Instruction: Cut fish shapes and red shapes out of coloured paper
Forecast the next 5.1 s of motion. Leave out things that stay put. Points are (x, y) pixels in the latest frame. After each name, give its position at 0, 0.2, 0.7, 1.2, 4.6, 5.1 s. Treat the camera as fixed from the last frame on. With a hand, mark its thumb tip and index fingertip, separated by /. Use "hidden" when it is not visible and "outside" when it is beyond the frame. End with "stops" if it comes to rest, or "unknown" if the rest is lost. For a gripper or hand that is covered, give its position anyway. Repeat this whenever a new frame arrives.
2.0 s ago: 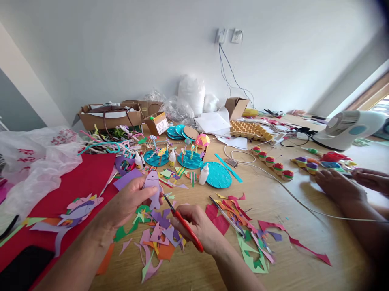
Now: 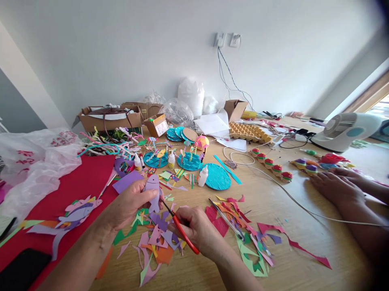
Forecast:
red-handled scissors: (181, 228) (185, 222) (189, 204) (187, 204) hidden hidden
lilac paper fish: (153, 192) (153, 189) (156, 188) (167, 197) hidden hidden
left hand: (163, 193)/(162, 198) (161, 190)/(159, 196) (163, 190)/(159, 193) (161, 184)/(166, 198) unknown
right hand: (163, 222)/(184, 231) (166, 218)/(183, 227) (172, 214)/(178, 204) (172, 211)/(179, 204) unknown

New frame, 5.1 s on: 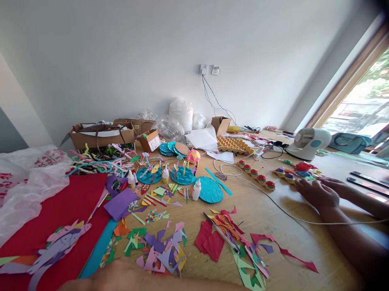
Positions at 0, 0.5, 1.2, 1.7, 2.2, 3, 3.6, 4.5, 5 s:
red-handled scissors: hidden (161, 221) (138, 191) (98, 137) (144, 188) (151, 236) (153, 240) (151, 220) (158, 230)
red paper piece: (208, 239) (208, 239) (208, 239) (208, 239) (208, 239) (208, 239) (208, 239) (202, 202) (160, 211)

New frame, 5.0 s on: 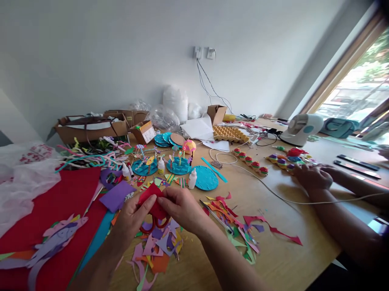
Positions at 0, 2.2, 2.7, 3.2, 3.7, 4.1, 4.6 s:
red-handled scissors: (153, 220) (172, 194) (153, 214) stops
red paper piece: (154, 201) (120, 179) (110, 180) (114, 181) (116, 180) stops
left hand: (156, 195)/(157, 200) (138, 180)/(133, 186) (129, 177)/(130, 182) (132, 178)/(136, 182) stops
right hand: (158, 200)/(165, 209) (156, 190)/(162, 193) (142, 210)/(148, 217) (142, 209)/(151, 219) (141, 207)/(151, 219) (139, 205)/(153, 219) (139, 207)/(148, 221)

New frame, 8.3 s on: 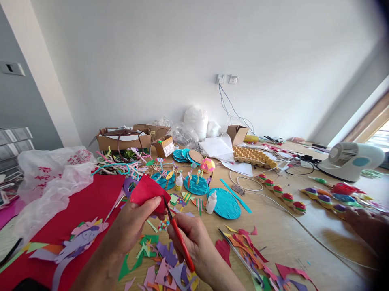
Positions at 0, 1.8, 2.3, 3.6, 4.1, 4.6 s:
red paper piece: (150, 193) hidden hidden (162, 201) stops
right hand: (164, 225)/(176, 242) (165, 224)/(177, 241) (164, 226)/(175, 242) (173, 216)/(170, 236) (175, 217)/(172, 239) (175, 216)/(171, 239)

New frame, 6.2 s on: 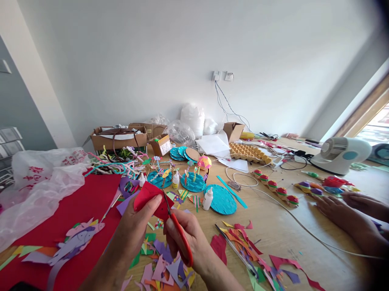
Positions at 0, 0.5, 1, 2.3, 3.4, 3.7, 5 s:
left hand: (159, 194)/(157, 195) (158, 194)/(156, 199) (158, 193)/(159, 200) (160, 196)/(156, 208) (159, 195)/(162, 192) (157, 194)/(159, 190) (158, 197)/(152, 203)
right hand: (164, 215)/(167, 236) (162, 216)/(166, 237) (162, 216)/(166, 236) (158, 219)/(170, 238) (156, 219)/(170, 237) (157, 220)/(169, 238) (159, 225)/(174, 239)

